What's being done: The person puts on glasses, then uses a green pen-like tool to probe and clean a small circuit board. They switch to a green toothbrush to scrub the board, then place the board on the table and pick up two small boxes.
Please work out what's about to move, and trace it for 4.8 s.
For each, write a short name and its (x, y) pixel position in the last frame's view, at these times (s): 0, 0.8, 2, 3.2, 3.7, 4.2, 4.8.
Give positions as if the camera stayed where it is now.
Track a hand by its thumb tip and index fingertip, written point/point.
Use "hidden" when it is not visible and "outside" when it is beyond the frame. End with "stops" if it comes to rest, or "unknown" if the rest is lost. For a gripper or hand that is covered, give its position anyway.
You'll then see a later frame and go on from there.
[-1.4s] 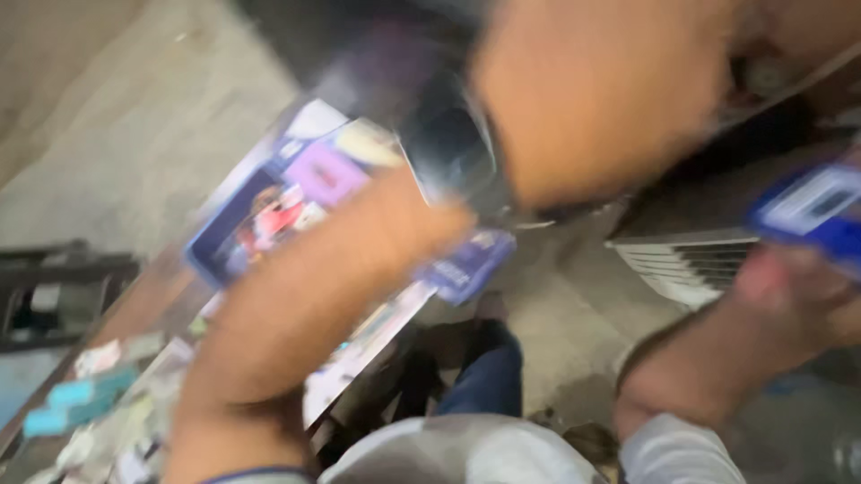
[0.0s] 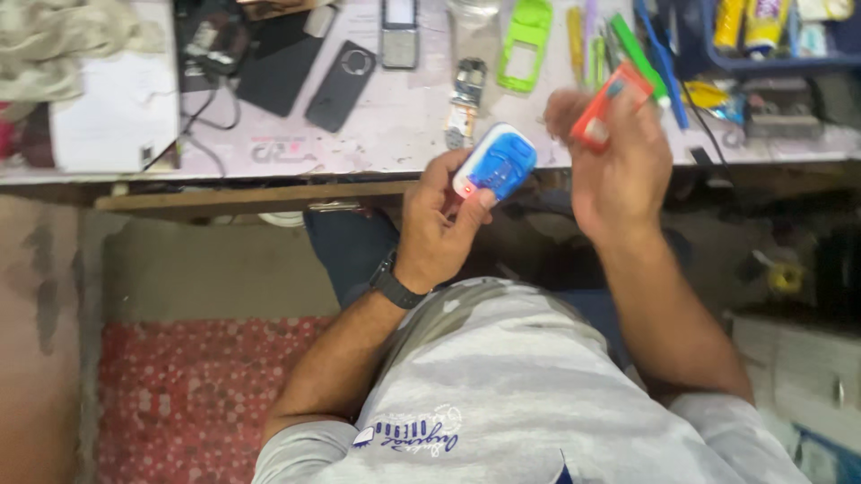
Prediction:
blue and white battery charger: (495, 164) (399, 122) (390, 107) (334, 60) (246, 87) (253, 83) (262, 77)
red phone battery: (611, 108) (588, 144) (658, 131) (643, 152) (614, 143) (598, 157) (588, 157)
left hand: (490, 193)/(478, 155) (385, 126)/(370, 117) (519, 53)/(493, 13) (340, 83)/(313, 39) (258, 112)/(224, 76) (309, 80)/(281, 41) (458, 96)/(437, 70)
right hand: (631, 98)/(596, 109) (595, 123)/(605, 94) (703, 114)/(698, 105) (664, 142)/(662, 125) (626, 134)/(630, 114) (616, 142)/(618, 113) (617, 141)/(615, 110)

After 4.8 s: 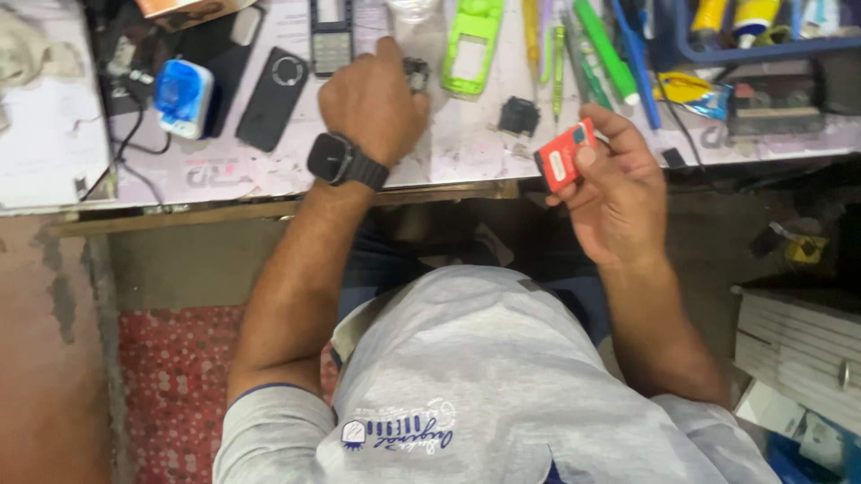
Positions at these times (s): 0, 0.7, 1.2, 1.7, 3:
red phone battery: (566, 155) (535, 174) (541, 182) (532, 139) (446, 65)
small phone circuit board: (416, 81) (404, 110) (389, 108) (384, 108) (362, 116)
left hand: (418, 93)/(391, 66) (402, 103)/(379, 81) (388, 102)/(369, 85) (387, 97)/(367, 83) (361, 113)/(332, 87)
right hand: (585, 150)/(586, 111) (570, 174)/(579, 124) (562, 193)/(571, 173) (554, 165)/(543, 155) unknown

